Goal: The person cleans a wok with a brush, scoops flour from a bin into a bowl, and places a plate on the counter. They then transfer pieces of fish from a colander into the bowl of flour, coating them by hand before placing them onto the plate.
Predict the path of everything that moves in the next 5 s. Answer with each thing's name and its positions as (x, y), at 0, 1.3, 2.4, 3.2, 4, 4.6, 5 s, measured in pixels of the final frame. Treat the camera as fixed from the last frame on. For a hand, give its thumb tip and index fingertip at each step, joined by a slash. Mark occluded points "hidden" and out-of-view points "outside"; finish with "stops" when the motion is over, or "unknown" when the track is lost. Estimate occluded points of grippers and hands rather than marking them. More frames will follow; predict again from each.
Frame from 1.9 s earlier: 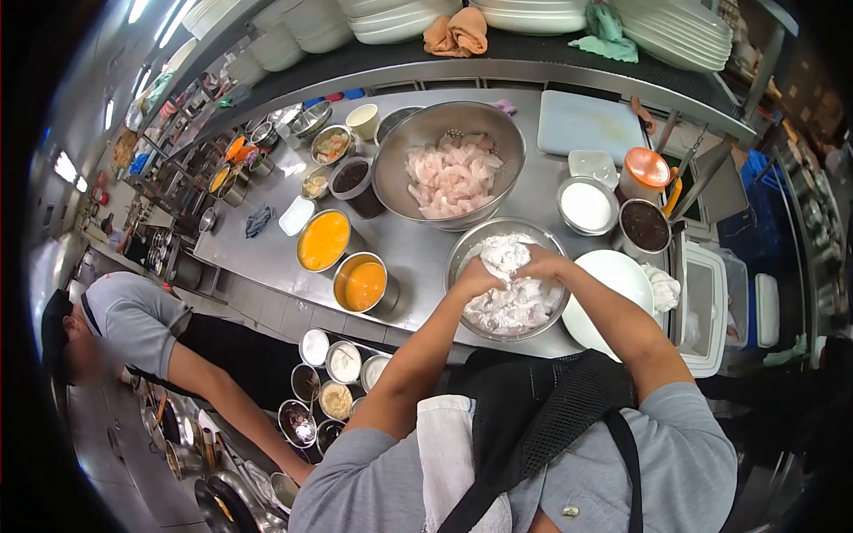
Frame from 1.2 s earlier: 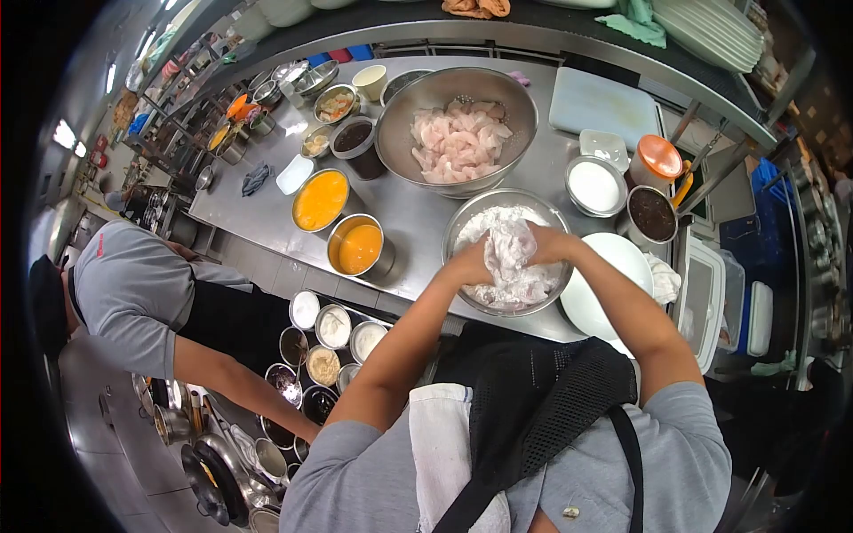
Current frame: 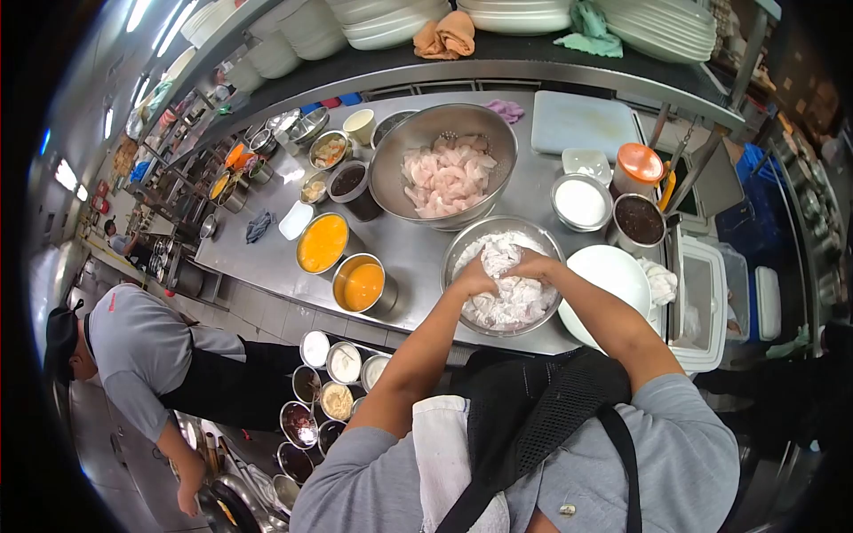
handful of flour-coated fish pieces: (501, 259) (490, 255) (495, 268) (497, 274) (492, 285) (495, 291) (480, 282)
left hand: (498, 290)/(488, 242) (501, 272)/(487, 247) (485, 290)/(480, 250) (483, 304)/(477, 256) (493, 303)/(486, 255) (488, 312)/(482, 257) (498, 295)/(485, 251)
right hand: (500, 275)/(502, 247) (514, 266)/(508, 245) (517, 281)/(508, 246) (520, 288)/(512, 241) (519, 296)/(508, 255) (522, 294)/(503, 253) (514, 284)/(497, 248)

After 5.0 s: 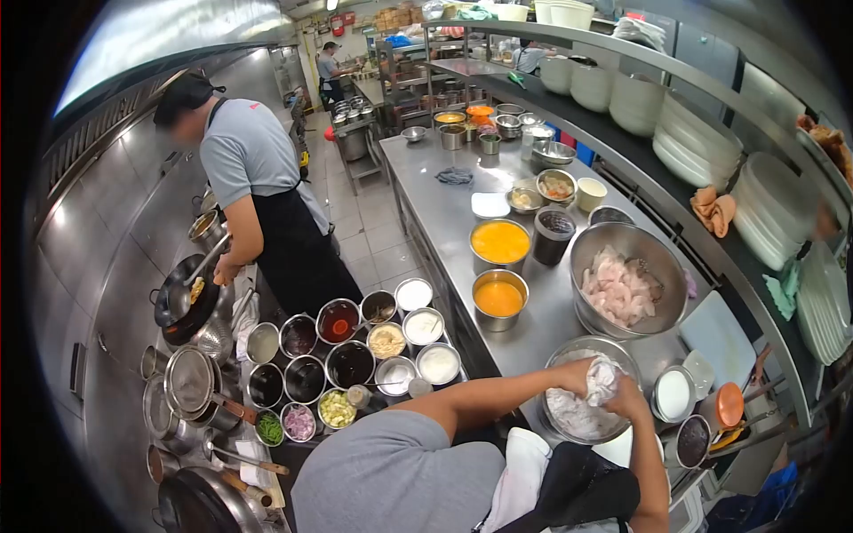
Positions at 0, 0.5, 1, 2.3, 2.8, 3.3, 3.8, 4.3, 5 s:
handful of flour-coated fish pieces: (601, 380) (592, 384) (596, 397) (640, 466) (636, 460) stops
handful of flour-coated fish pieces: hidden hidden hidden hidden hidden (601, 366) (591, 390) (608, 374) (601, 371)
left hand: (582, 399)/(603, 365) (566, 403)/(595, 366) (572, 403)/(604, 377) (624, 470)/(646, 456) (585, 378)/(596, 357) (583, 384)/(598, 362) (576, 402)/(595, 378) (599, 384)/(609, 368) (594, 378)/(603, 366)
right hand: (597, 403)/(611, 370) (580, 410)/(603, 377) (591, 420)/(616, 381) (624, 473)/(658, 454) (625, 414)/(643, 393) (591, 383)/(606, 362) (586, 401)/(602, 381) (610, 397)/(621, 377) (598, 395)/(612, 370)

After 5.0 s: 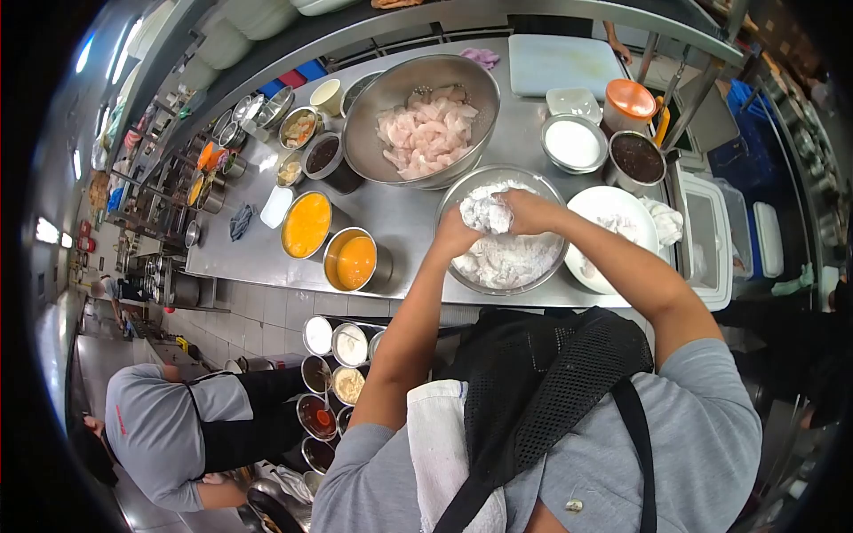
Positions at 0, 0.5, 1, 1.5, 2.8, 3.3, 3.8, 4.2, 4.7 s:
handful of flour-coated fish pieces: (485, 212) (500, 235) (509, 240) (493, 217) (605, 222) stops
handful of flour-coated fish pieces: hidden hidden hidden hidden (509, 240) (494, 222) (503, 232) (499, 216) (500, 214)
left hand: (487, 224)/(482, 206) (496, 252)/(495, 214) (503, 265)/(499, 211) (503, 235)/(496, 200) (488, 254)/(490, 210) (492, 242)/(485, 203) (496, 251)/(493, 215) (492, 237)/(480, 200) (487, 234)/(479, 213)
right hand: (508, 231)/(493, 199) (515, 251)/(503, 211) (529, 251)/(519, 204) (500, 234)/(500, 197) (586, 223)/(583, 186) (516, 237)/(504, 213) (515, 241)/(508, 206) (513, 231)/(502, 195) (527, 214)/(509, 196)

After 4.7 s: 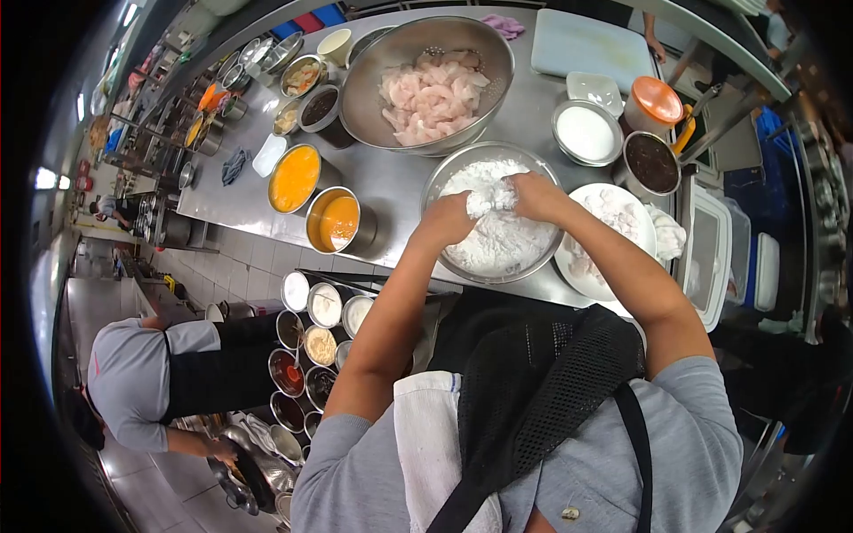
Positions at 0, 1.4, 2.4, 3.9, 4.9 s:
handful of flour-coated fish pieces: (490, 200) (511, 208) (625, 238) (604, 247) (604, 247)
left hand: (475, 216)/(471, 192) (475, 232)/(482, 200) (593, 229)/(608, 211) (497, 209)/(500, 170) (484, 201)/(487, 181)
right hand: (522, 201)/(506, 179) (526, 216)/(519, 193) (636, 237)/(635, 216) (569, 205)/(566, 181) (639, 236)/(642, 214)

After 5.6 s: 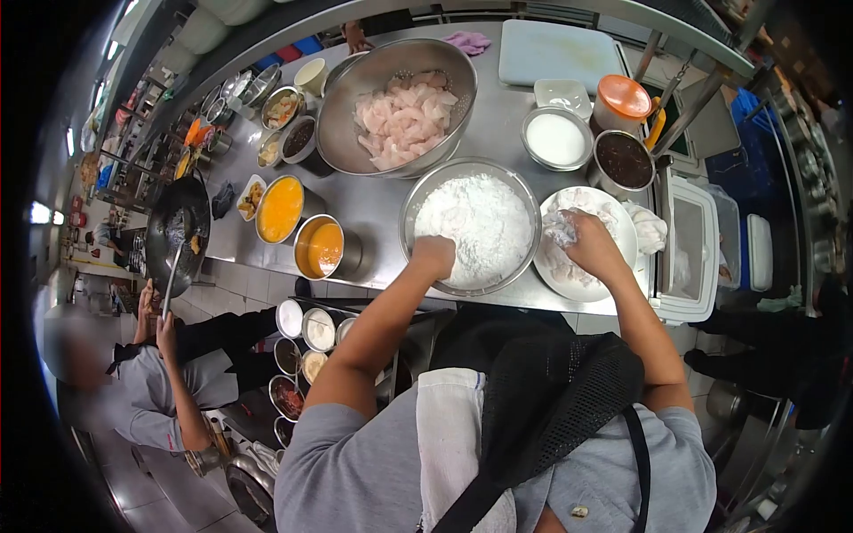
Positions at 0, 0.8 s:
left hand: (440, 264)/(439, 254) (463, 245)/(467, 236)
right hand: (566, 237)/(562, 212) (598, 239)/(596, 214)

